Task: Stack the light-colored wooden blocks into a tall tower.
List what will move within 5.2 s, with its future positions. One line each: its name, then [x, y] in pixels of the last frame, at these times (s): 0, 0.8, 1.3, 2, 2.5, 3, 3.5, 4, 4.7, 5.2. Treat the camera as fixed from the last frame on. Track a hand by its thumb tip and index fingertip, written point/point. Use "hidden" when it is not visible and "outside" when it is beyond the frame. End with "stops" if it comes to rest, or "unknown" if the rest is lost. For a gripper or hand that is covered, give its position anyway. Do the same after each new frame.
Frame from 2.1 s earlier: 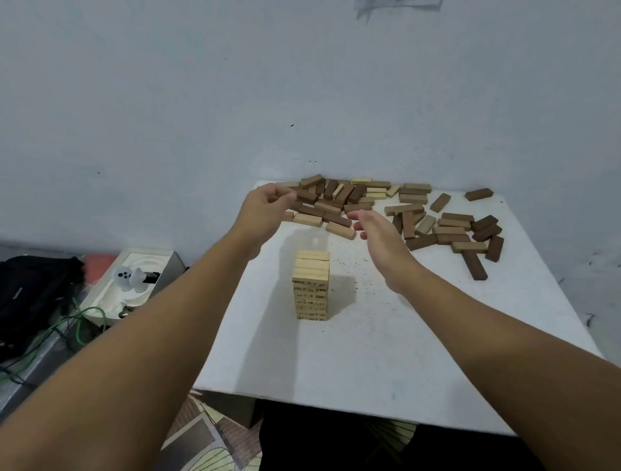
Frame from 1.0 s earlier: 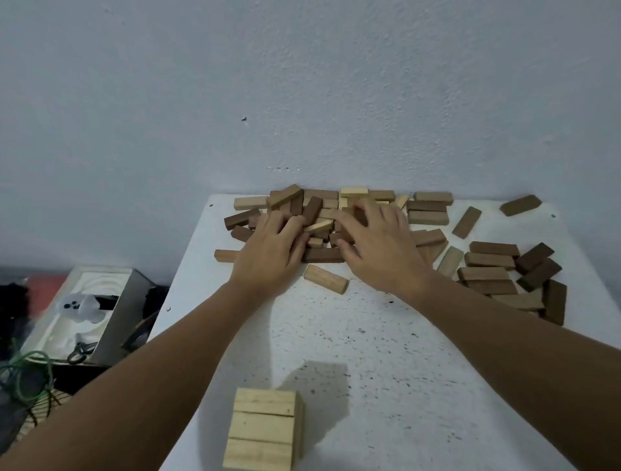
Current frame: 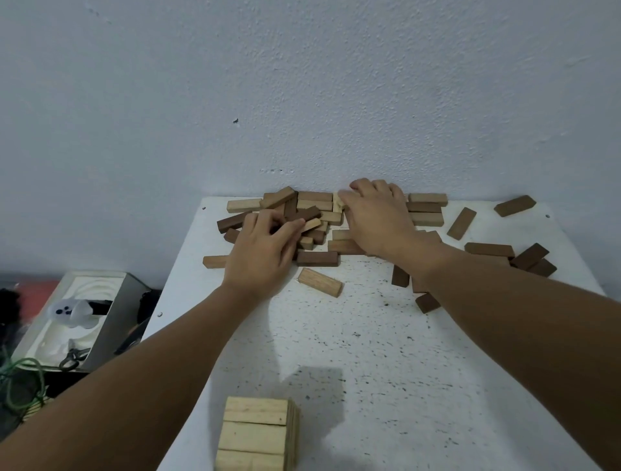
light wooden block: [310, 225] [307, 230] [308, 233] [305, 229] [357, 250] [434, 396] [425, 468] [427, 464] [429, 457] [428, 446]
light wooden block: [337, 203] [337, 204] [338, 204] [341, 200] [389, 260] [456, 439] outside outside [446, 470] [446, 456]
light wooden block: [347, 203] [346, 214] [343, 214] [342, 207] [385, 270] [448, 444] outside [477, 465] [465, 468] [465, 464]
left hand: [293, 233]/[298, 220] [295, 235]/[292, 229] [295, 233]/[292, 233] [292, 228]/[294, 230] [344, 231]/[320, 254] [422, 371]/[399, 399] [434, 463]/outside [426, 468]/[420, 465] [435, 467]/[423, 455] outside
right hand: [353, 213]/[342, 195] [341, 218]/[336, 195] [333, 221]/[338, 201] [335, 212]/[344, 188] [373, 276]/[387, 245] [446, 465]/[448, 411] outside/[445, 447] outside/[476, 450] outside/[469, 446] outside/[484, 436]

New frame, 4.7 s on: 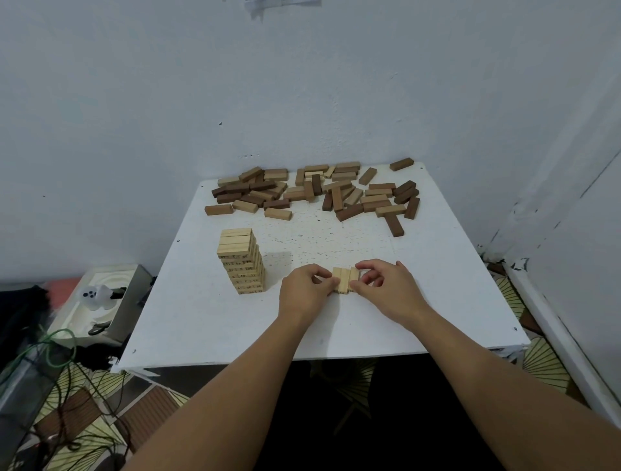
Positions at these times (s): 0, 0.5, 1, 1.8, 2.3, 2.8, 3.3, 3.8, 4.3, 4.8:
left hand: [337, 276]/[332, 275] [327, 277]/[326, 273] [245, 313]/[235, 321] [243, 296]/[242, 259] [247, 295]/[243, 268] [240, 296]/[234, 265] [243, 292]/[236, 266] [244, 289]/[237, 264] stops
right hand: [351, 280]/[355, 266] [357, 267]/[360, 256] [282, 296]/[285, 261] [254, 292]/[260, 257] [252, 293]/[260, 260] [252, 294]/[260, 259] [251, 291]/[259, 258] [250, 290]/[260, 257] [251, 290]/[263, 255] [252, 291]/[260, 260]

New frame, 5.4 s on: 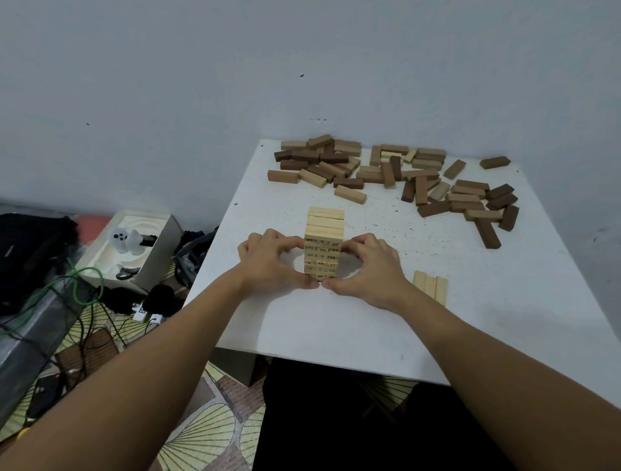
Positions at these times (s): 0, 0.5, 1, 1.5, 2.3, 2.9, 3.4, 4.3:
light wooden block tower: [323, 244] [324, 244] [324, 244] [324, 244] [303, 240] [262, 240] [263, 242] [265, 245]
left hand: [320, 276]/[312, 245] [320, 276]/[314, 245] [320, 276]/[313, 245] [320, 275]/[314, 245] [301, 274]/[295, 241] [267, 277]/[266, 247] [264, 278]/[261, 247] [349, 311]/[346, 302]
right hand: [323, 278]/[334, 242] [322, 278]/[332, 244] [322, 278]/[332, 244] [321, 276]/[330, 242] [302, 274]/[313, 240] [265, 274]/[278, 242] [270, 277]/[280, 240] [378, 310]/[376, 276]

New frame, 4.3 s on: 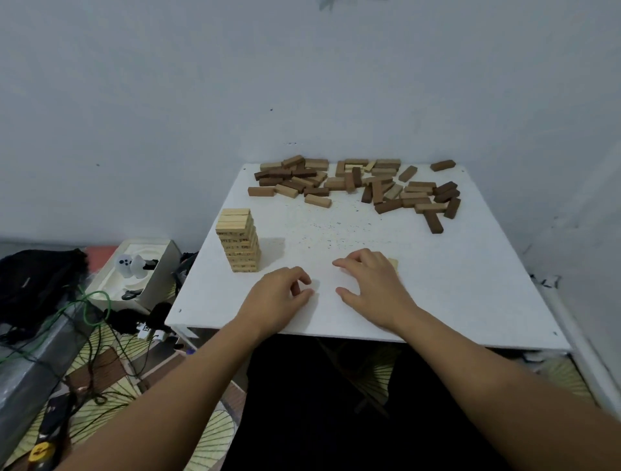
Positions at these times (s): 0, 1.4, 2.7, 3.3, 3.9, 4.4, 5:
light wooden block: hidden [368, 267] [369, 271] [368, 262] [273, 197] [225, 214] [224, 215]
light wooden block: hidden [377, 269] [378, 271] [377, 262] [283, 198] [235, 214] [234, 214]
light wooden block: [393, 264] [387, 271] [387, 273] [387, 263] [293, 198] [244, 213] [243, 213]
left hand: [312, 288]/[310, 283] [377, 280]/[376, 257] [376, 285]/[377, 260] [376, 273]/[377, 248] [280, 212]/[287, 181] [232, 227]/[236, 201] [226, 225]/[235, 203]
right hand: [338, 287]/[336, 260] [384, 279]/[390, 256] [381, 282]/[386, 256] [378, 276]/[380, 248] [283, 213]/[287, 183] [235, 225]/[240, 200] [233, 226]/[240, 202]

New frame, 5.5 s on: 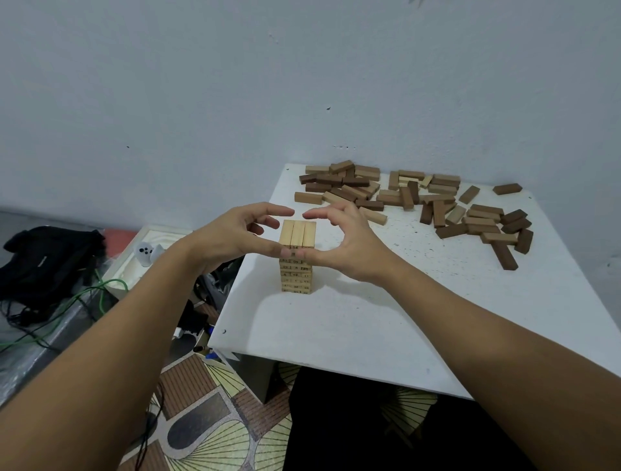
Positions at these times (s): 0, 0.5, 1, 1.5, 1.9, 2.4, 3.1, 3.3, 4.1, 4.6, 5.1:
left hand: [287, 252]/[294, 215] [285, 252]/[292, 225] [267, 206]/[272, 204] [249, 207]/[295, 223] [256, 213]/[312, 225] [248, 201]/[282, 211] [256, 202]/[292, 214] [256, 201]/[293, 213] [273, 162]/[282, 166] [413, 177]/[411, 187] [421, 195]/[417, 183]
right hand: [295, 253]/[303, 215] [296, 251]/[304, 220] [331, 216]/[330, 204] [332, 225]/[304, 234] [324, 221]/[279, 228] [329, 217]/[294, 229] [321, 213]/[281, 231] [321, 217]/[285, 239] [382, 204]/[360, 199] [448, 229]/[438, 220] [451, 201]/[441, 192]

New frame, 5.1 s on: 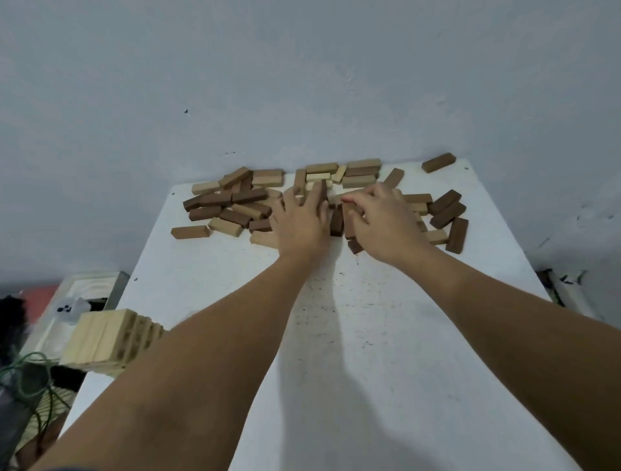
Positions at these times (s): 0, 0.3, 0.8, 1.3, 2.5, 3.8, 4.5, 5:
pair of light wooden blocks: [318, 179] [318, 179] [323, 181] [324, 184] [318, 302] [323, 316] stops
light wooden block: [339, 173] [339, 173] [338, 178] [339, 178] [336, 297] [341, 314] [342, 319] [338, 323]
left hand: [322, 201]/[319, 184] [317, 196]/[313, 200] [324, 184]/[316, 178] [326, 185]/[315, 174] [318, 300]/[313, 284] [327, 338]/[321, 301] [327, 340]/[322, 286] [344, 345]/[315, 311]
right hand: [353, 206]/[343, 194] [349, 182]/[342, 176] [338, 183]/[342, 173] [336, 185]/[344, 169] [332, 312]/[335, 275] [334, 331]/[336, 290] [330, 336]/[333, 285] [340, 324]/[337, 300]

